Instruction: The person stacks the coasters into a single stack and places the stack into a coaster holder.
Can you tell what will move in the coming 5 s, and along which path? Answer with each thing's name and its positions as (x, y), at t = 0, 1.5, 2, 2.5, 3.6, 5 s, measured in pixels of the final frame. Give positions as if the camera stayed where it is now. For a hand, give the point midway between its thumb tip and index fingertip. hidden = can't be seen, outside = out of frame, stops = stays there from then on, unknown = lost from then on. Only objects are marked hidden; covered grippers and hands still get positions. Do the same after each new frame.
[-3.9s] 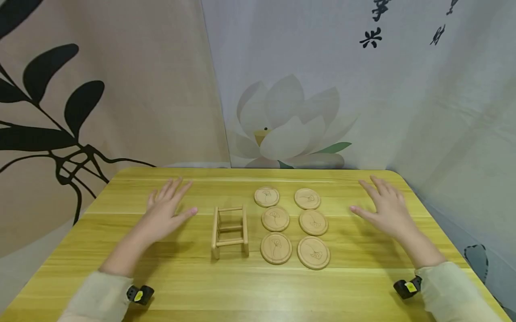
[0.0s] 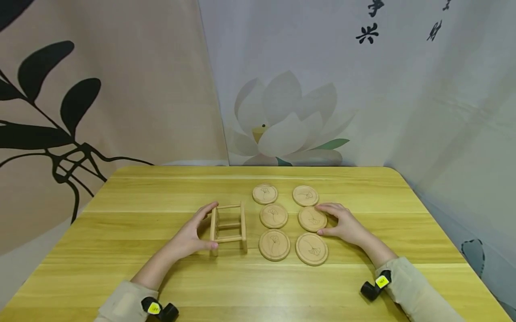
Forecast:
round wooden coaster: (312, 218) (315, 217) (315, 223) (315, 232) (313, 244) (313, 247)
right hand: (311, 219) (314, 217) (314, 223) (314, 232) (312, 243) (311, 247)

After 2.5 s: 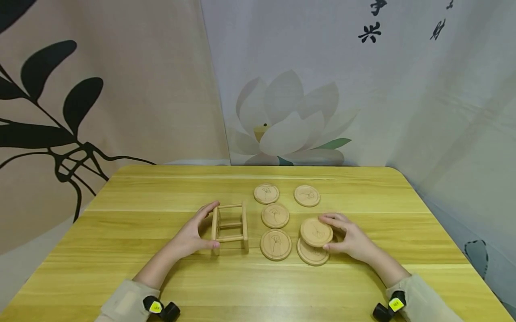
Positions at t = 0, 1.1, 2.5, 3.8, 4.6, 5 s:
round wooden coaster: (316, 232) (314, 244) (314, 247) stops
right hand: (315, 232) (313, 243) (312, 247) (303, 211) (270, 184) (259, 182)

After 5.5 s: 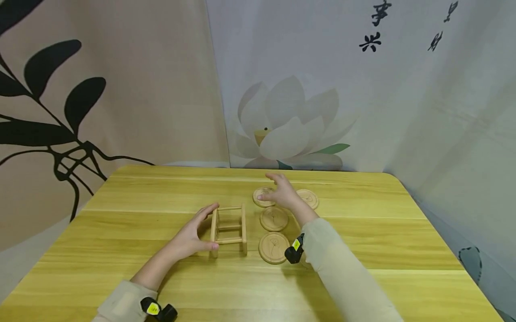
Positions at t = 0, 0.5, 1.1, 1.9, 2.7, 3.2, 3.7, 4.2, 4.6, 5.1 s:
round wooden coaster: (264, 197) (264, 197) (264, 197) (263, 197) (265, 192) (269, 185) (268, 181) (268, 178) (268, 178) (275, 184)

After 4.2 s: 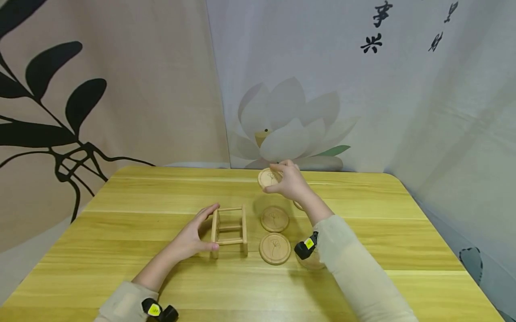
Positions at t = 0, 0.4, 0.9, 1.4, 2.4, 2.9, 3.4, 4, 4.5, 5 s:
round wooden coaster: (270, 179) (270, 179) (277, 185) (289, 199) (311, 232) (314, 242) (316, 245) stops
right hand: (261, 177) (261, 178) (268, 183) (278, 198) (299, 232) (302, 241) (304, 245) stops

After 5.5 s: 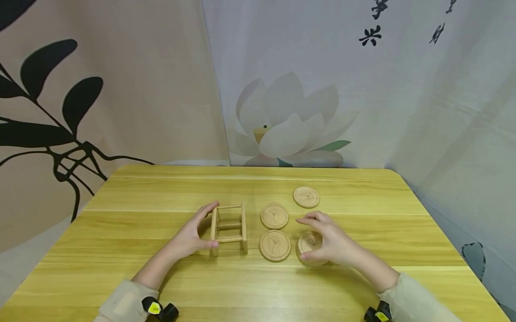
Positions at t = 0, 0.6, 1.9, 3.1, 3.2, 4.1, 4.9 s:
round wooden coaster: (275, 245) (275, 245) (274, 245) (274, 244) (274, 243) (277, 234) (294, 235)
right hand: (294, 237) (276, 238) (267, 247) (266, 245) (266, 244) (269, 235) (285, 235)

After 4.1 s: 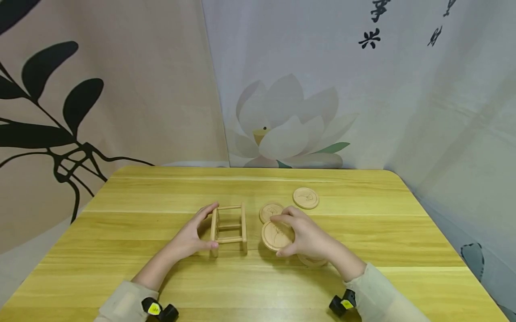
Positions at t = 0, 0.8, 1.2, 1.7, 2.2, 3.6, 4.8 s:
round wooden coaster: (277, 235) (294, 236) (304, 239) (313, 242) (317, 246) stops
right hand: (269, 236) (286, 236) (295, 239) (304, 243) (309, 246) (311, 238) (313, 199)

